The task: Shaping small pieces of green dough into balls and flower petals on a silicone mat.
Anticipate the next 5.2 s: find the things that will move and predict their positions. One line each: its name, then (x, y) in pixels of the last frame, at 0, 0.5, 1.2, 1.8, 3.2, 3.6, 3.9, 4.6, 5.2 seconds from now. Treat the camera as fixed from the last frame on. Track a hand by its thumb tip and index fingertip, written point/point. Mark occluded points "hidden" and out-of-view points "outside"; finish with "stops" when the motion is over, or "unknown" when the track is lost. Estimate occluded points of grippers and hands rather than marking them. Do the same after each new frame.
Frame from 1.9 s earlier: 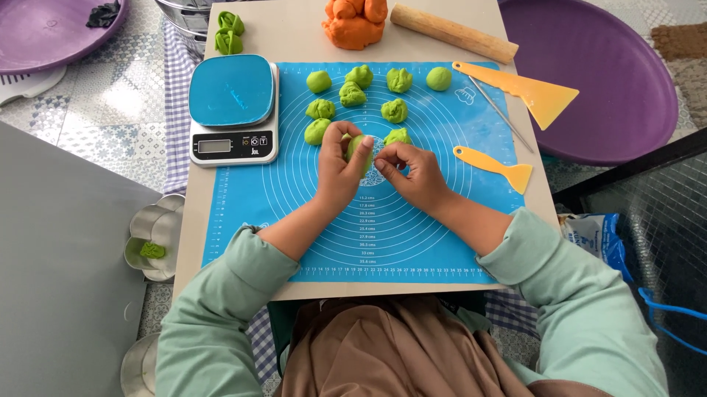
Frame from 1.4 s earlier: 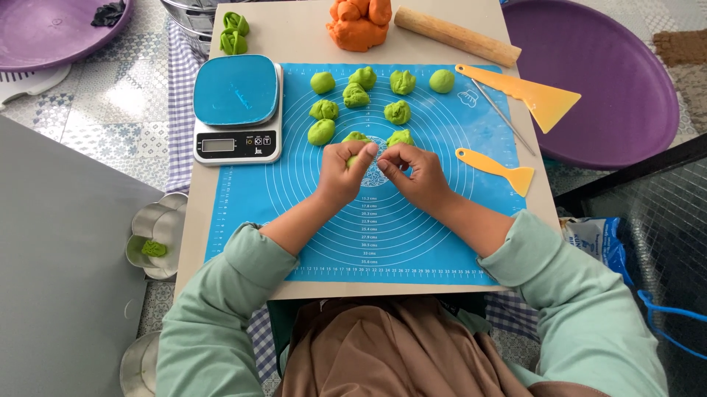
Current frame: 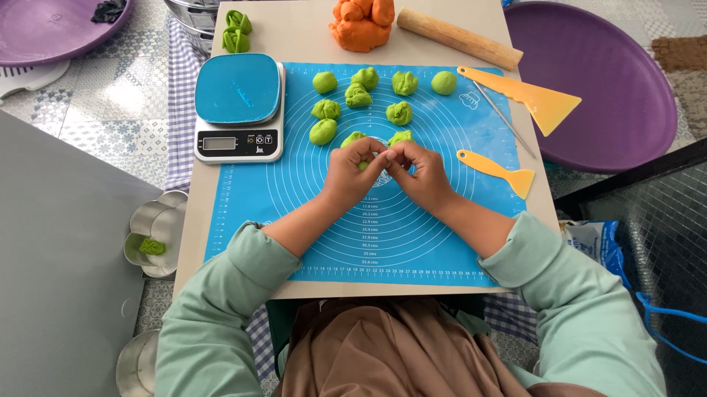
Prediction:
green dough piece: (362, 165) (362, 159) (375, 173) (381, 177) (389, 149) (381, 153) (383, 156) stops
left hand: (393, 151)/(389, 156) (371, 151)/(366, 136) (359, 139)/(388, 126) (367, 137)/(402, 142) (395, 161)/(392, 147) (374, 150)/(387, 136) (393, 160)/(395, 146) (397, 158)/(390, 129) (384, 150)/(395, 164)
right hand: (382, 157)/(385, 162) (381, 159)/(382, 160) (369, 188)/(368, 158) (377, 167)/(373, 168) (396, 144)/(398, 146) (381, 168)/(378, 138) (386, 155)/(384, 152) (384, 162)/(384, 159) (384, 169)/(382, 152)

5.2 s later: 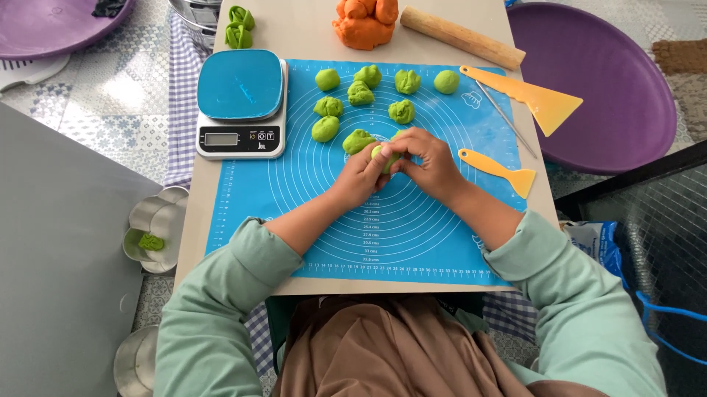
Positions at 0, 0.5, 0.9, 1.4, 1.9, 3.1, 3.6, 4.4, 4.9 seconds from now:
green dough piece: (386, 158) (392, 167) (387, 166) (384, 164) (378, 159) (376, 159) (369, 158) (378, 161) (372, 154)
left hand: (386, 147)/(397, 161) (399, 159)/(406, 160) (405, 173)/(405, 162) (384, 145)/(397, 157) (374, 139)/(390, 148) (378, 137)/(389, 154) (374, 146)/(387, 156) (375, 143)/(389, 149) (387, 160)/(385, 147)
right hand: (385, 166)/(384, 148) (392, 154)/(391, 155) (389, 159)/(389, 146) (397, 150)/(390, 143) stops

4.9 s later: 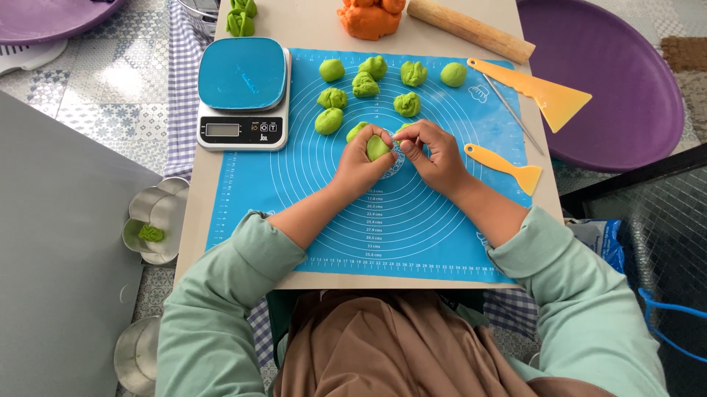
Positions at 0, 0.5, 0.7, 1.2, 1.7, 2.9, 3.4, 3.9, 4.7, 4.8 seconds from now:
green dough piece: (377, 148) (381, 156) (381, 162) (381, 146) (384, 153) (388, 151) (380, 154) (388, 150) stops
left hand: (392, 154)/(391, 141) (381, 134)/(397, 144) (380, 137)/(395, 152) (392, 149)/(393, 138) (384, 135)/(398, 142) (399, 154)/(404, 144) (364, 132)/(390, 126) (377, 133)/(396, 128) (379, 135)/(393, 134) (377, 133)/(391, 132)

